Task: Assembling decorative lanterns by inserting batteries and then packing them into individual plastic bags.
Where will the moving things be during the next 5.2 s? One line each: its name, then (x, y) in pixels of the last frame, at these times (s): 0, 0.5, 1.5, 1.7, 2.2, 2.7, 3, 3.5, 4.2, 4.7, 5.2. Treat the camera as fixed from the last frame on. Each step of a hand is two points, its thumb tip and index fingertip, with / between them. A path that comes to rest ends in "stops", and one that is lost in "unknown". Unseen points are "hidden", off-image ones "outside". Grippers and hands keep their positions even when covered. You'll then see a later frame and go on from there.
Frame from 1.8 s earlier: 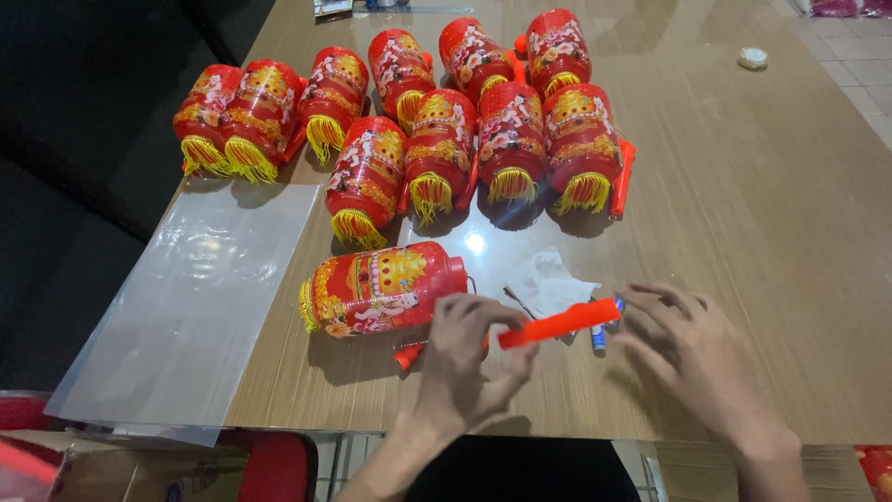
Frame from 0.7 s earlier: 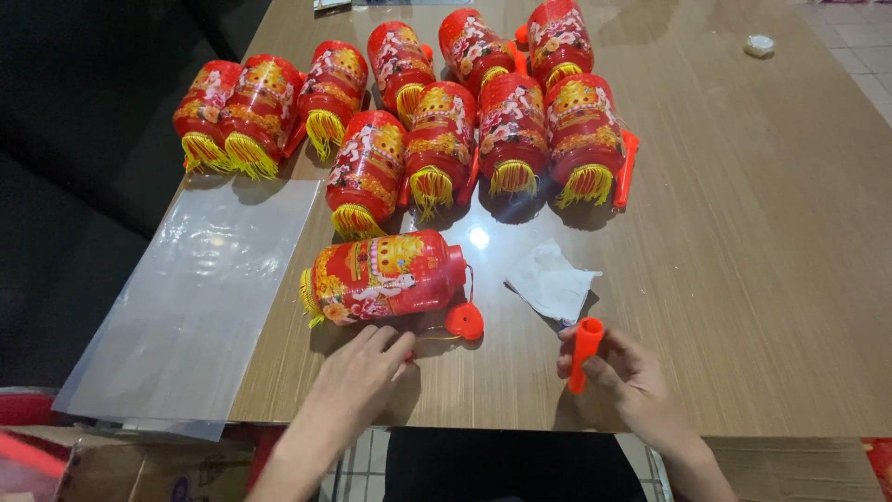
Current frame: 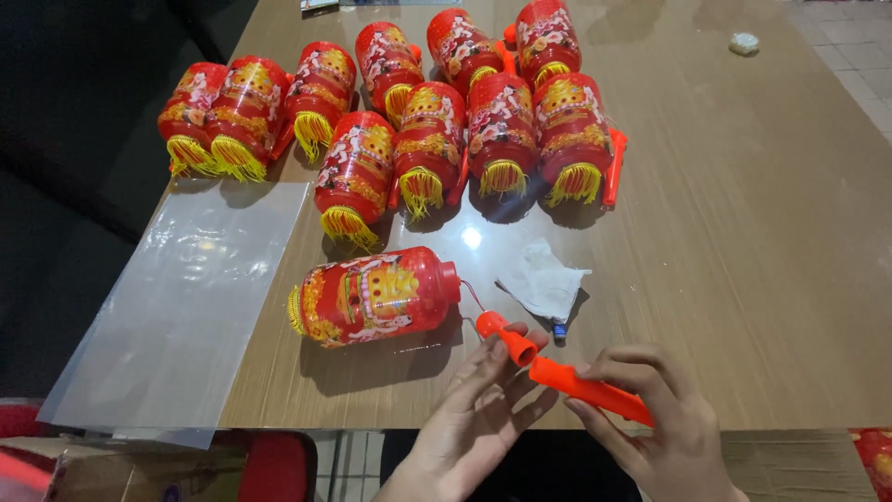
red lantern with yellow tassel: (376, 296) (376, 286) (371, 277) (371, 277) (371, 277) (371, 277) (371, 277) (371, 277) (427, 283) (458, 309) (451, 306)
orange-red handle tube: (591, 392) (584, 371) (553, 356) (563, 353) (552, 354) (567, 359) (562, 356) (560, 360) (550, 332) (521, 313) (515, 343)
left hand: (502, 347)/(522, 330) (515, 346)/(521, 330) (491, 339)/(491, 322) (487, 334)/(487, 317) (493, 337)/(493, 318) (493, 333)/(493, 319) (494, 334)/(501, 313) (495, 349)/(509, 334) (424, 342)/(379, 264) (444, 345)/(433, 327) (362, 311)/(376, 311)
right hand: (576, 406)/(585, 373) (566, 387)/(572, 352) (559, 366)/(553, 353) (541, 382)/(561, 330) (588, 362)/(565, 371) (554, 387)/(571, 339) (570, 361)/(549, 372) (583, 353)/(550, 389) (554, 337)/(545, 300) (510, 322)/(502, 285) (465, 324)/(485, 273)

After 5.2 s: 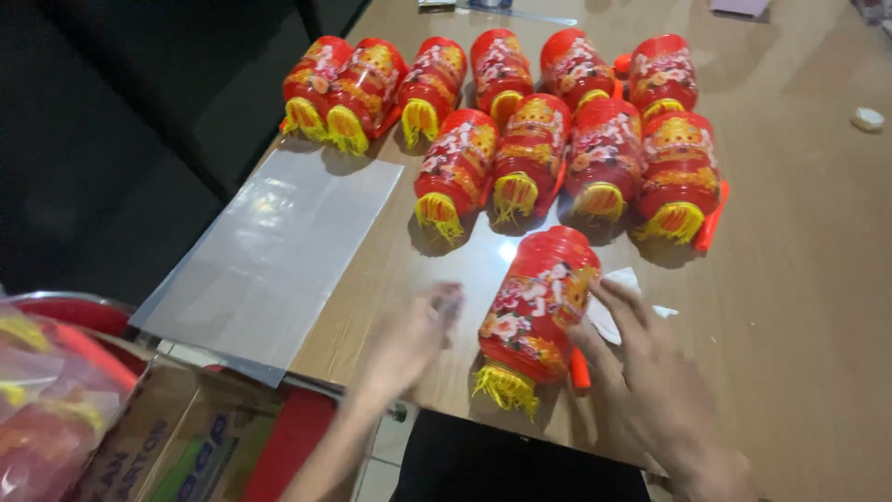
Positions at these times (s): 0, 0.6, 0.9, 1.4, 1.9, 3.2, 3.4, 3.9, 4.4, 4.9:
red lantern with yellow tassel: (539, 310) (542, 302) (542, 302) (542, 302) (542, 302) (559, 295) (636, 265) (691, 226) (661, 250) (646, 276)
orange-red handle tube: (578, 368) (578, 368) (578, 368) (578, 368) (578, 368) (578, 368) (626, 367) (823, 361) (774, 314) (738, 279)
clear plastic bag: (276, 254) (271, 249) (318, 288) (522, 282) (585, 319) (455, 303) (434, 297) (450, 323) (515, 421) (645, 408)
left hand: (462, 293)/(462, 297) (288, 300)/(271, 291) (247, 332)/(250, 320) (463, 361)/(466, 307) (695, 370)/(680, 281) (452, 278)/(422, 237) (435, 281)/(397, 237) (529, 364)/(509, 290) (569, 398)/(563, 205) (600, 404)/(581, 180)
right hand: (566, 328)/(584, 285) (344, 270)/(334, 253) (354, 213)/(363, 187) (663, 245)/(648, 208) (729, 301)/(703, 286) (555, 328)/(609, 214) (623, 311)/(741, 195) (657, 314)/outside (659, 375)/(888, 151) outside

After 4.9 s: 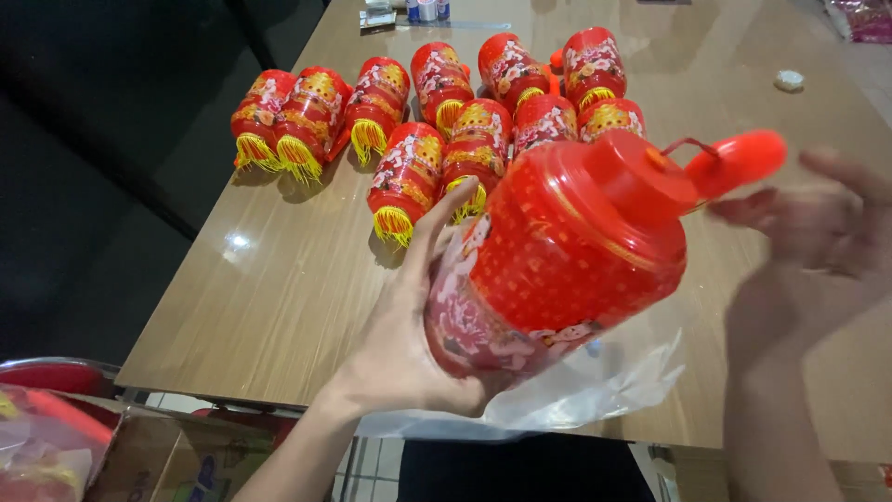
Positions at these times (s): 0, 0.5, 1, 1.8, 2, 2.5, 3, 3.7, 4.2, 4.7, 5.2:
red lantern with yellow tassel: (557, 258) (510, 249) (515, 230) (446, 229) (507, 258) (525, 390) (524, 302) (516, 271) (517, 284) (515, 298) (493, 310)
orange-red handle tube: (669, 249) (644, 227) (620, 251) (559, 306) (568, 341) (595, 438) (585, 338) (576, 316) (580, 332) (584, 348) (591, 345)
clear plastic bag: (544, 376) (510, 368) (516, 364) (545, 372) (548, 352) (545, 313) (548, 211) (531, 214) (529, 268) (530, 282) (486, 311)
left hand: (506, 380)/(473, 181) (478, 356)/(440, 187) (488, 355)/(429, 167) (442, 354)/(404, 219) (445, 335)/(388, 170) (464, 263)/(384, 138) (416, 137)/(432, 108) (466, 191)/(467, 180) (470, 223)/(468, 209) (475, 232)/(445, 220) (435, 309)/(461, 260)
right hand: (772, 210)/(786, 156) (690, 193)/(688, 184) (697, 171)/(723, 167) (655, 294)/(657, 202) (668, 234)/(666, 203) (735, 198)/(719, 200) (783, 169)/(733, 96) (589, 186)/(587, 169) (622, 212)/(645, 237) (630, 217)/(623, 184) unknown

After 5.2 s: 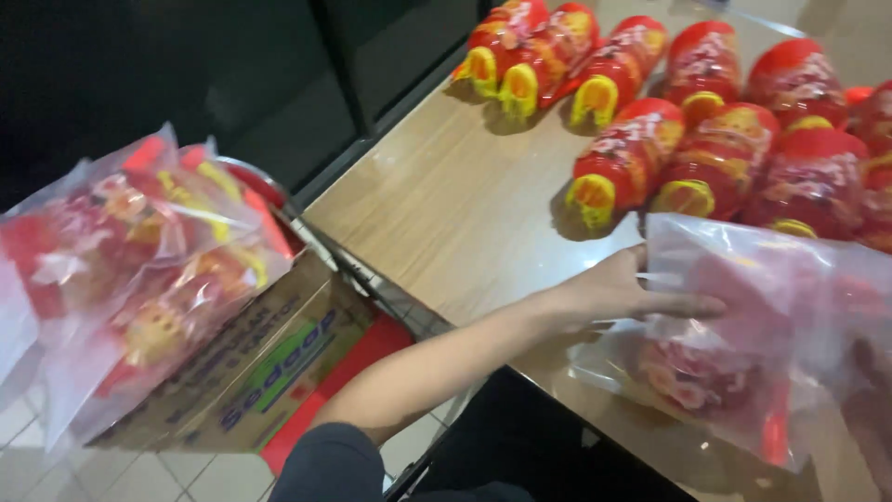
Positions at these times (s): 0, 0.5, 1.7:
red lantern with yellow tassel: (714, 335) (676, 303) (418, 167)
orange-red handle tube: (776, 425) (747, 378) (448, 225)
clear plastic bag: (739, 335) (687, 276) (431, 167)
left hand: (715, 307)/(704, 266) (636, 265)/(616, 231) (413, 113)/(418, 95)

